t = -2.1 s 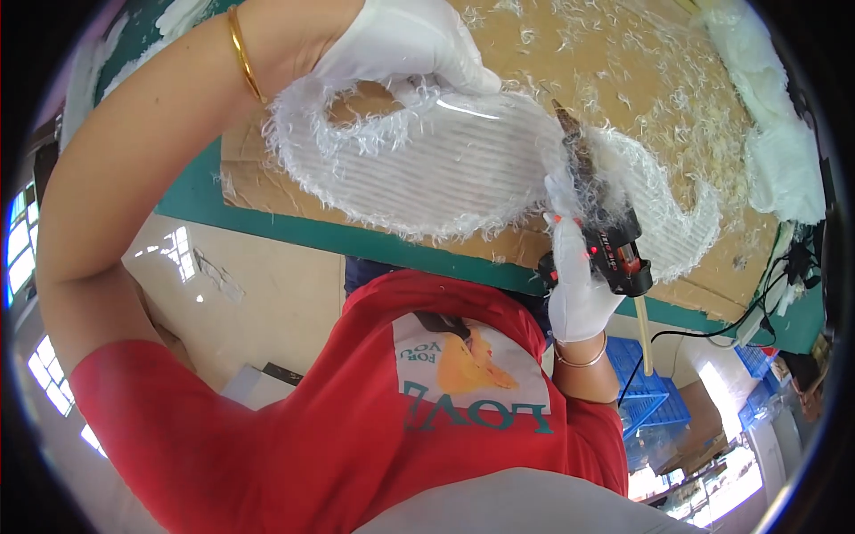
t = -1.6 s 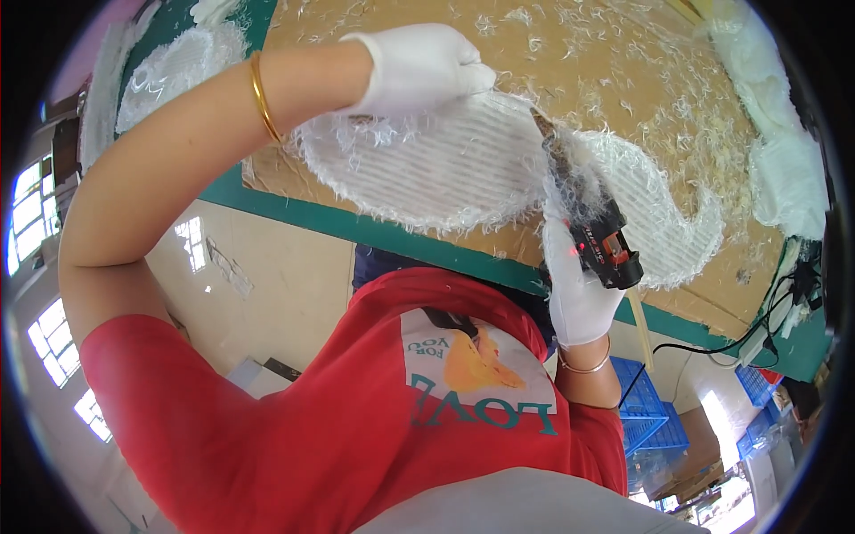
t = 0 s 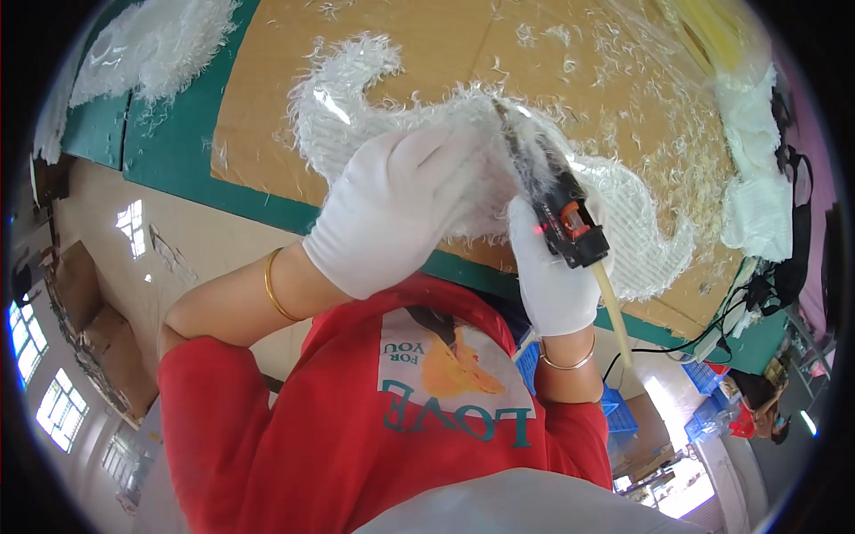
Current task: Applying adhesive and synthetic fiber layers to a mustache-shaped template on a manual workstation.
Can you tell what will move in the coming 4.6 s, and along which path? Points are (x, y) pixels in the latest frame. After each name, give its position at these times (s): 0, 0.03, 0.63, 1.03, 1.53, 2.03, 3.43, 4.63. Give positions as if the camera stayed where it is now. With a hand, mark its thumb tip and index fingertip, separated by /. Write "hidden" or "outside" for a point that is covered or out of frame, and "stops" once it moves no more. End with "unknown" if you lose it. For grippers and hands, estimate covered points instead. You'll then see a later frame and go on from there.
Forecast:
white furry mustache-shaped template: (494, 167) (490, 168) (488, 167) (494, 170) (517, 182) (541, 178) (556, 172) (550, 181)
black and orange hot glue gun: (554, 200) (550, 198) (551, 203) (557, 206) (558, 242) (486, 271) (486, 253) (599, 239)
left hand: (446, 209)/(466, 165) (442, 211)/(464, 168) (448, 216)/(464, 176) (446, 216)/(462, 172) (502, 81)/(467, 55) (481, 91)/(452, 94) (498, 91)/(498, 81) (518, 113)/(509, 85)
right hand: (518, 209)/(543, 187) (508, 209)/(535, 191) (500, 219)/(533, 216) (506, 216)/(534, 217) (522, 245)/(552, 216) (485, 281)/(505, 238) (486, 268)/(509, 239) (559, 242)/(566, 213)

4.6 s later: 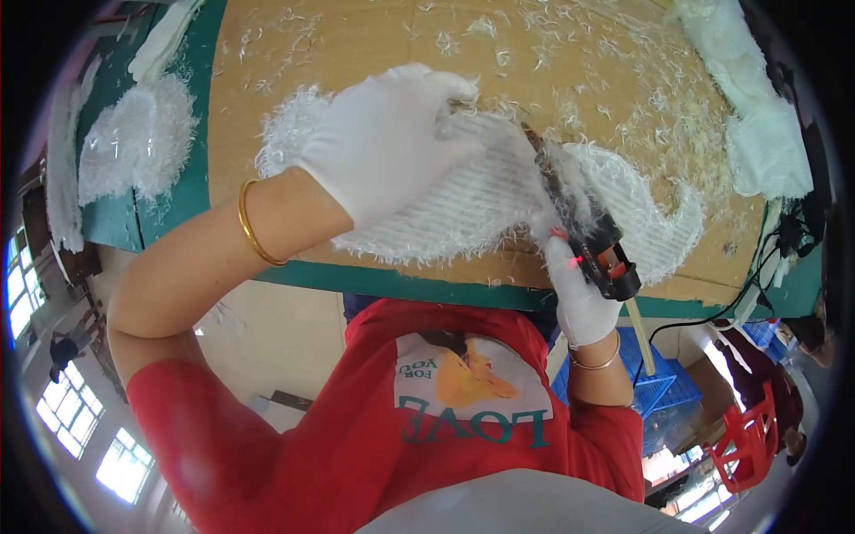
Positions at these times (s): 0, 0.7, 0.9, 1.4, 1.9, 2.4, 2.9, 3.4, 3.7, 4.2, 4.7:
white furry mustache-shaped template: (518, 184) (505, 186) (502, 185) (506, 178) (509, 174) (518, 176) (521, 176) (525, 172) (527, 169) (520, 154) (495, 162)
black and orange hot glue gun: (588, 230) (556, 216) (548, 204) (568, 195) (565, 191) (576, 209) (586, 224) (594, 238) (627, 244) (632, 183) (571, 153)
left hand: (462, 127)/(451, 97) (468, 94)/(462, 102) (472, 100)/(447, 107) (447, 99)/(441, 99) (449, 98)/(443, 99) (479, 95)/(458, 100) (473, 97)/(454, 103) (469, 106)/(448, 102) (448, 103)/(449, 106) (464, 95)/(463, 93) (410, 151)/(414, 115)
right hand: (545, 244)/(548, 211) (513, 243)/(533, 209) (511, 233)/(530, 202) (531, 221)/(532, 200) (522, 216)/(529, 193) (533, 218)/(540, 184) (543, 238)/(555, 214) (565, 245)/(582, 208) (589, 253)/(600, 221) (608, 192)/(587, 175) (548, 154)/(528, 155)

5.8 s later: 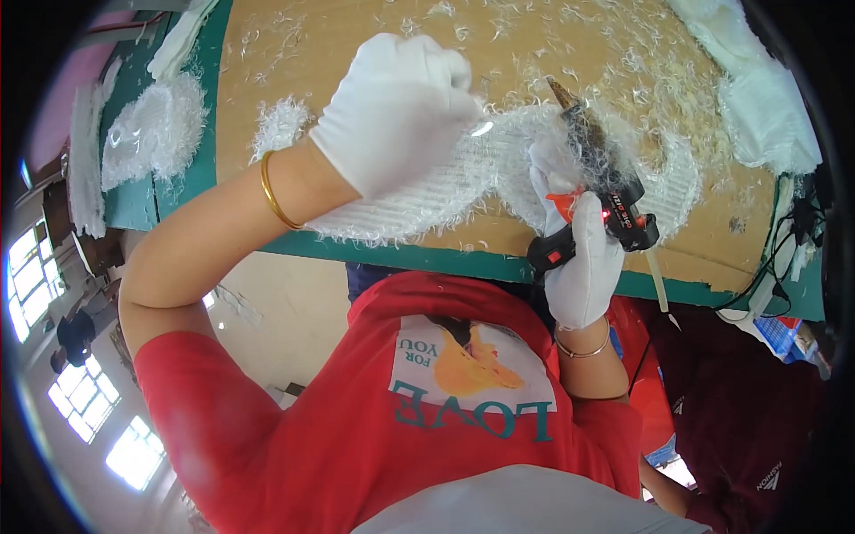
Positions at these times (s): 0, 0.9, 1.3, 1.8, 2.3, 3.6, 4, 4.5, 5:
white furry mustache-shaped template: (497, 158) (514, 146) (496, 153) (480, 144) (472, 136) (487, 116) (510, 75) (519, 82) (100, 104)
black and orange hot glue gun: (608, 194) (534, 158) (537, 148) (719, 298) (734, 255) (738, 242) stops
left hand: (450, 120)/(455, 113) (437, 191)/(475, 125) (446, 234)/(476, 220) (308, 197)/(281, 167) (253, 211)/(189, 216) (285, 146)/(278, 112) (222, 125)/(187, 75) (516, 94)/(520, 65) unknown
right hand: (574, 204)/(557, 189) (510, 176)/(505, 142) (514, 162)/(501, 149) (726, 288)/(711, 263) (764, 260)/(730, 211) (685, 175)/(686, 161) (695, 177)/(702, 152) (701, 166)/(711, 129) (733, 194)/(719, 148)

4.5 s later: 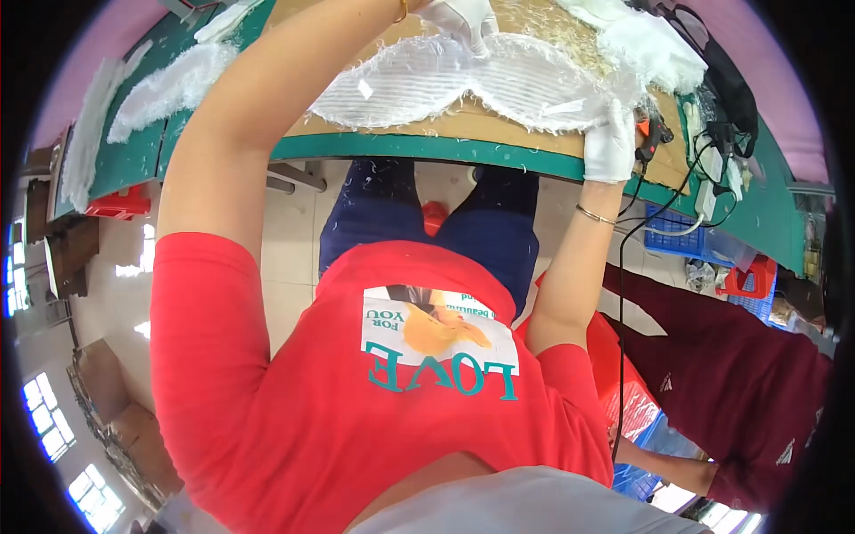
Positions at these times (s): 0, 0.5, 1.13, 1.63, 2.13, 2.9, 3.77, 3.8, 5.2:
white furry mustache-shaped template: (470, 67) outside (168, 92) (197, 71) stops
left hand: (467, 54)/(470, 47) outside (163, 99)/(168, 96) (147, 101)/(140, 103) (323, 113)/(311, 84) (338, 104)/(324, 79) (337, 103)/(323, 79) (335, 104)/(322, 80) (378, 108)/(386, 82)
right hand: (604, 91)/(606, 71) (643, 119)/(626, 98) (645, 122)/(630, 103) (633, 126)/(624, 105) (539, 97)/(546, 82) (531, 102)/(532, 89) (524, 106)/(528, 92) (524, 105)/(528, 91) (515, 126)/(524, 107)

